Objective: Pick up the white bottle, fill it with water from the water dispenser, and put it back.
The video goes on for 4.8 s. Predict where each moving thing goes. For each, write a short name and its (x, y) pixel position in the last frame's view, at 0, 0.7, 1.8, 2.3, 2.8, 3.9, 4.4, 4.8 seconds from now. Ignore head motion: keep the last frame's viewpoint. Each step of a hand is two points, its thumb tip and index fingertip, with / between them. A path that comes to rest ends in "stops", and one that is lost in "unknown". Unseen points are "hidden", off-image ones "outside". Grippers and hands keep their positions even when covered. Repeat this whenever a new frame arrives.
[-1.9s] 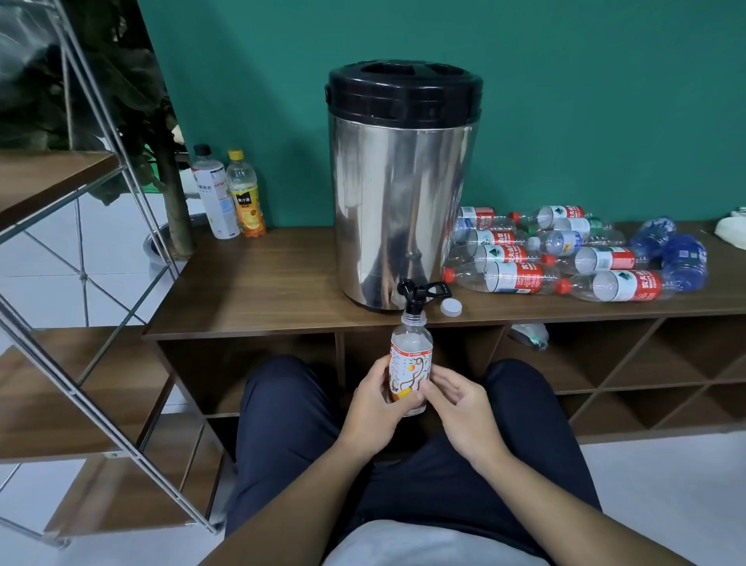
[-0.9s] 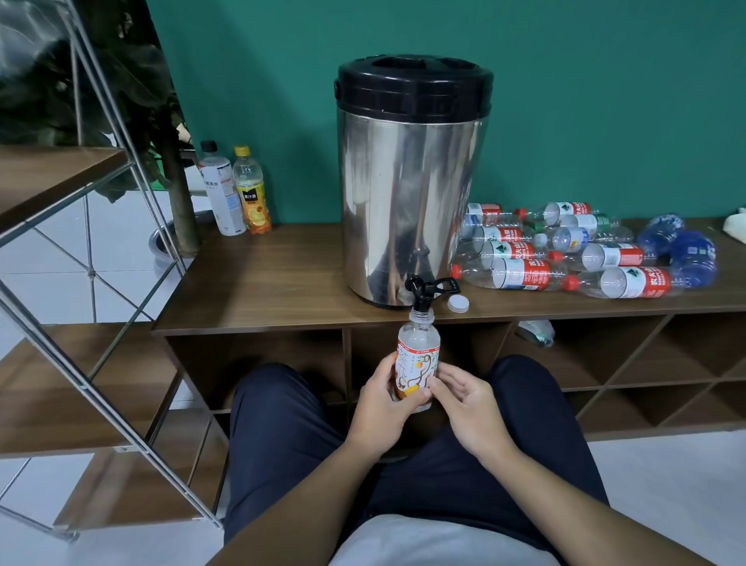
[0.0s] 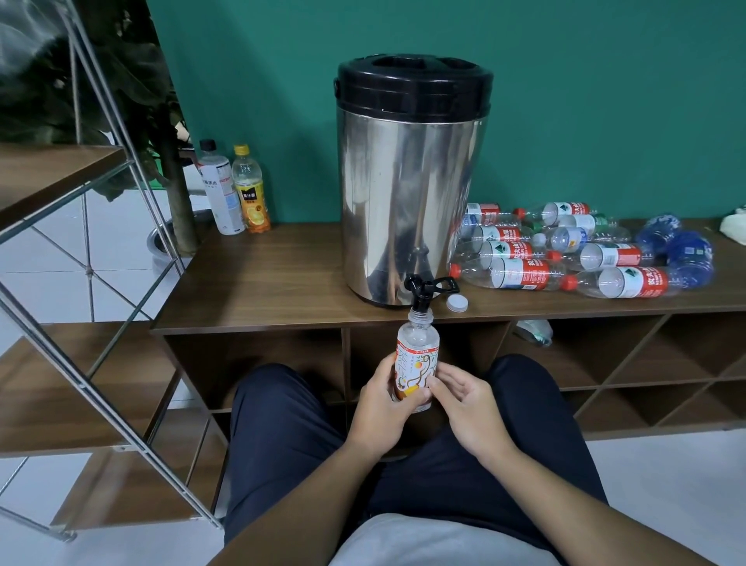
white cartoon-label bottle: (416, 358) (416, 358) (414, 360) (417, 367) (422, 367) (380, 338) (341, 317) (313, 299)
white bottle cap: (457, 302) (457, 302) (457, 302) (458, 303) (438, 319) (383, 282) (339, 264) (306, 248)
left hand: (425, 393)/(408, 353) (423, 391)/(407, 354) (423, 391)/(405, 357) (424, 398)/(409, 365) (431, 395)/(414, 360) (391, 370)/(372, 323) (354, 351)/(335, 306) (331, 329)/(302, 293)
right hand: (431, 379)/(427, 361) (431, 382)/(425, 364) (452, 278)/(451, 284) (453, 307)/(457, 300) (438, 325)/(433, 324) (359, 284)/(412, 282) (337, 269)/(348, 270) (289, 248)/(322, 250)

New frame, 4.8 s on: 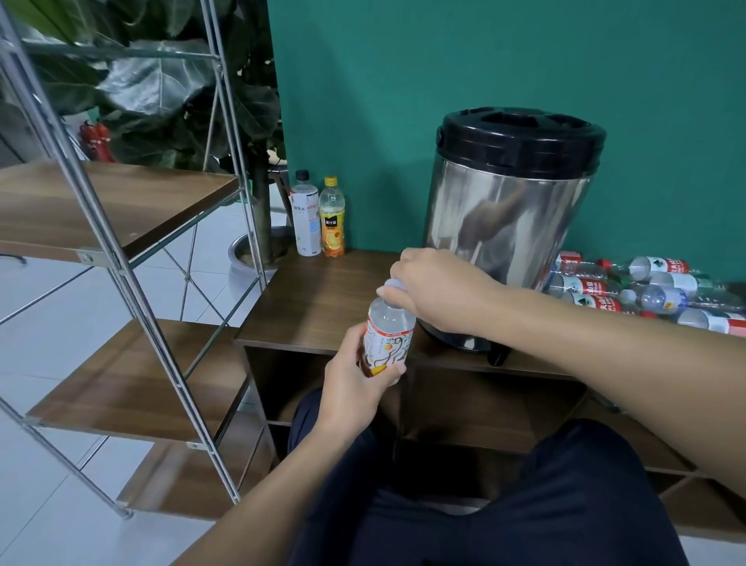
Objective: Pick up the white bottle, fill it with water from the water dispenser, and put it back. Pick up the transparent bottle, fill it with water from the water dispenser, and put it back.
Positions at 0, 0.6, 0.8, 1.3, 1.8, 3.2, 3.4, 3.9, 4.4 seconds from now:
white cartoon-label bottle: (388, 334) (344, 293) (341, 286) stops
white bottle cap: (395, 287) (340, 246) stops
transparent red-label bottle: (598, 325) (598, 325) (598, 325) (598, 325) hidden (595, 329) (579, 348) (561, 402) (543, 401)
red bottle cap: (532, 320) (532, 320) (532, 320) (532, 320) hidden (582, 267) (595, 278) (610, 343) (605, 352)
left hand: (404, 366)/(380, 326) (363, 308)/(340, 287) (360, 304)/(337, 278) (368, 308)/(370, 312) (584, 329)/(606, 328) (618, 328)/(598, 307) (606, 348)/(586, 324) (597, 419)/(573, 377) (572, 430)/(555, 394)
right hand: (379, 285)/(407, 288) (327, 248)/(341, 249) (335, 248)/(345, 248) (392, 273)/(392, 278) (600, 316)/(587, 314) (603, 350)/(612, 307) (604, 377)/(602, 328) (594, 342)/(600, 363) (579, 337)/(628, 378)

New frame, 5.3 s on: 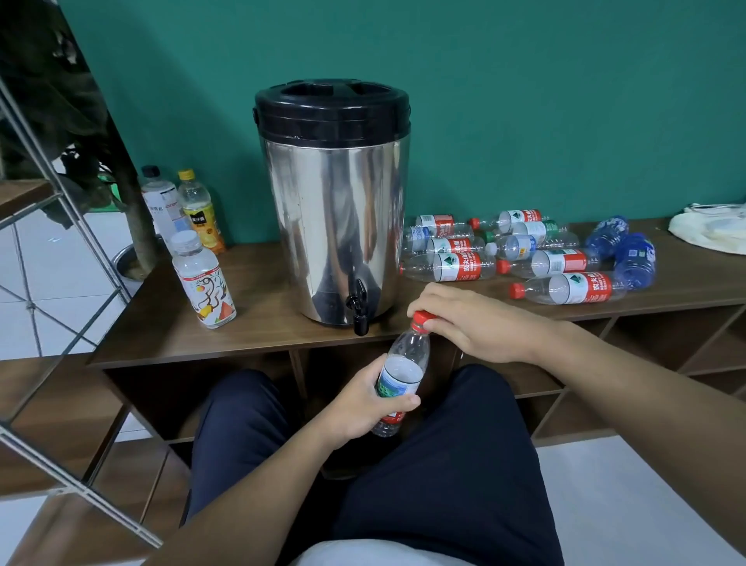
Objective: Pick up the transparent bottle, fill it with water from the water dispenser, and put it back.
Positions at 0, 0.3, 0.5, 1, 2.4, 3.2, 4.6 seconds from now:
transparent red-label bottle: (400, 376) (386, 374) (379, 375) (370, 386) (359, 389) stops
left hand: (419, 399)/(414, 367) (404, 399)/(392, 365) (389, 411)/(380, 368) (381, 420)/(370, 387) (374, 422)/(363, 391) (372, 434)/(364, 393) (370, 432)/(363, 395)
right hand: (426, 323)/(414, 324) (414, 315)/(408, 307) (417, 320)/(416, 311) (410, 299)/(407, 293) (374, 373)/(370, 367) (358, 419)/(360, 394) (359, 419)/(360, 390)

